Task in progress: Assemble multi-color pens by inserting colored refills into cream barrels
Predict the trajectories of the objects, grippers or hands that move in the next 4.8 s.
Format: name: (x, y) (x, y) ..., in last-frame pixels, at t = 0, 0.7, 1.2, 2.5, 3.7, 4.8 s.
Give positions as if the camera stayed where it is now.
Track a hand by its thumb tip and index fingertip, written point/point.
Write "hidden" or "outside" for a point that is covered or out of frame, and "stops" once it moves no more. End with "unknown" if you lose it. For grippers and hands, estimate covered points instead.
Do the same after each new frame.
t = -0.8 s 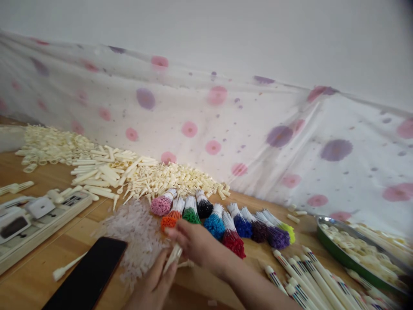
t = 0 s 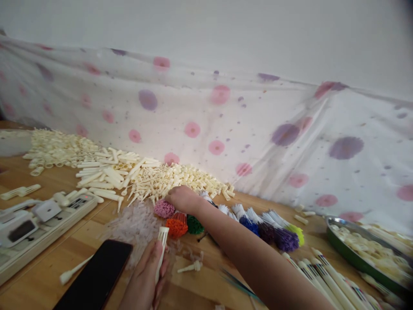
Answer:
cream slotted pen barrel: (161, 252) (165, 248) (167, 246) (182, 270) (187, 273) (195, 278)
pink-tipped refill: hidden hidden hidden (222, 254) (217, 263) (215, 266)
left hand: (166, 239)/(165, 265) (172, 242)/(169, 263) (174, 243)/(171, 261) (185, 276)/(189, 263) (187, 280)/(197, 258) (197, 282)/(206, 266)
right hand: (169, 207)/(168, 202) (170, 209)/(169, 203) (167, 209)/(165, 208) (241, 250)/(238, 250) (229, 259)/(229, 265) (220, 258)/(217, 270)

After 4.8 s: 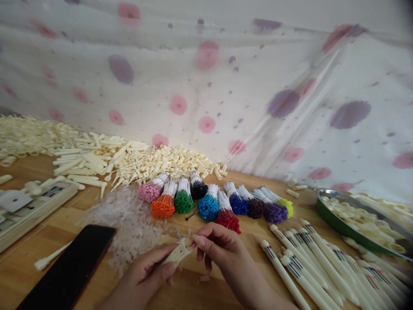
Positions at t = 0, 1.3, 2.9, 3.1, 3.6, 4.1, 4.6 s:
cream slotted pen barrel: (176, 257) (178, 265) hidden (179, 279) (180, 275) (183, 277) (185, 281)
left hand: (177, 261)/(188, 244) (182, 270)/(193, 251) unknown
right hand: (196, 239)/(196, 249) (194, 255)/(197, 270) (199, 281)/(192, 271) (196, 276)/(187, 275) (197, 280)/(188, 283) (197, 279)/(187, 287) (207, 265)/(200, 266)

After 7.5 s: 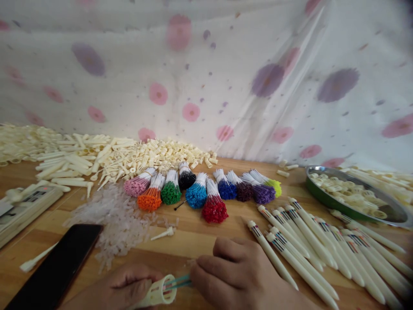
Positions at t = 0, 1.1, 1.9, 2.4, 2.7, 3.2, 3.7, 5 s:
cream slotted pen barrel: (155, 294) (168, 281) (169, 283) (169, 270) (168, 270) (163, 280) (163, 288) (140, 252)
teal tweezers: (181, 281) (161, 280) (162, 283) (165, 271) (163, 274) (167, 279) (176, 292) (197, 240)
left hand: (151, 283)/(165, 298) (164, 279)/(182, 266) (163, 285)/(182, 266) (161, 275)/(174, 256) (161, 274)/(174, 258) (157, 286)/(170, 269) (158, 292)/(171, 275) (149, 239)/(154, 235)
right hand: (198, 281)/(195, 279) (204, 280)/(190, 271) (209, 282)/(195, 273) (213, 281)/(197, 261) (206, 278)/(195, 268) (208, 276)/(199, 270) (208, 285)/(200, 286) (204, 235)/(205, 241)

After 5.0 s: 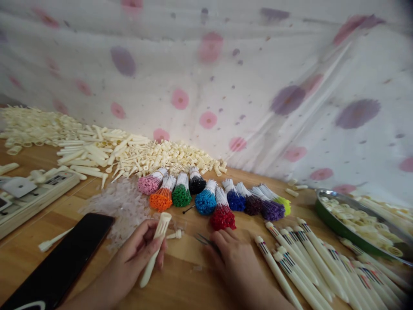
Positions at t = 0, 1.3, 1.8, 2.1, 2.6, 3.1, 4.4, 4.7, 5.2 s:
cream slotted pen barrel: (155, 249) (152, 229) (154, 229) (162, 227) (167, 242) (170, 250) (174, 247) (175, 250) (173, 244)
orange-tipped refill: hidden hidden (195, 209) (205, 222) (199, 245) (190, 252) (178, 250) (178, 253) (178, 248)
left hand: (166, 237)/(167, 234) (162, 208)/(162, 207) (160, 214)/(162, 211) (150, 232)/(166, 218) (150, 245)/(174, 229) (152, 249)/(178, 237) (154, 250)/(180, 231) (157, 253)/(180, 237) (160, 250)/(177, 232)

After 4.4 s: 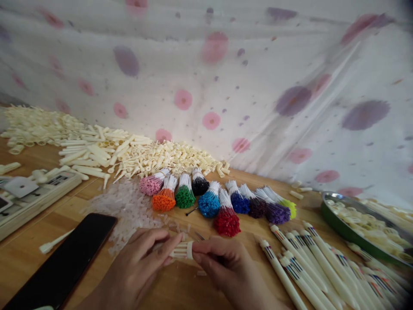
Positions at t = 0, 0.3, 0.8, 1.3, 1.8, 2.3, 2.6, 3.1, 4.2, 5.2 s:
cream slotted pen barrel: (178, 251) (179, 254) (178, 247) (156, 233) (153, 237) (160, 238) (174, 222) (177, 227) (178, 229) (184, 239)
orange-tipped refill: (183, 254) (183, 257) (182, 252) hidden hidden hidden hidden (185, 225) hidden hidden
green-tipped refill: hidden hidden hidden hidden hidden hidden (192, 201) (215, 207) (204, 225) (196, 240)
left hand: (157, 253)/(184, 235) (160, 256)/(185, 240) (163, 254)/(182, 235) (154, 226)/(157, 217) (160, 225)/(158, 220) (167, 225)/(164, 219) (179, 204)/(176, 207) (177, 230)/(180, 221) (171, 233)/(180, 225) (176, 243)/(186, 233)
right hand: (191, 250)/(189, 279) (198, 252)/(194, 275) (200, 258)/(191, 252) (196, 204)/(197, 206) (196, 203)/(191, 195) (198, 202)/(192, 200) (198, 212)/(190, 211) (246, 206)/(236, 206) (228, 217)/(220, 222) (206, 237)/(198, 253)

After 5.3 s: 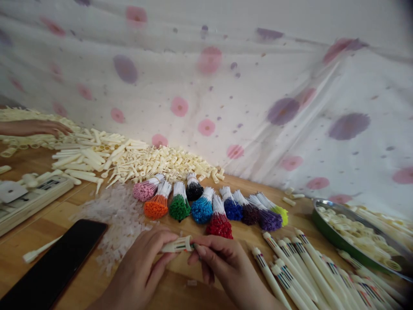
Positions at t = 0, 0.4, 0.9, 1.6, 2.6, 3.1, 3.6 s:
cream slotted pen barrel: (174, 246) (177, 251) (178, 255) (182, 268) (177, 253) (180, 260) (181, 264)
orange-tipped refill: hidden (185, 254) (187, 259) (190, 272) (182, 258) (186, 265) (186, 270)
green-tipped refill: (186, 247) (185, 251) (186, 255) (189, 267) (183, 253) (187, 260) (186, 263)
left hand: (166, 251)/(177, 241) (170, 256)/(181, 245) (173, 259)/(185, 251) (183, 272)/(189, 269) (172, 258)/(182, 250) (179, 265)/(189, 258) (180, 269)/(189, 260)
right hand: (195, 246)/(187, 259) (199, 250)/(191, 258) (196, 246)/(201, 273) (205, 270)/(197, 284) (205, 254)/(196, 248) (209, 256)/(199, 256) (211, 255)/(201, 260)

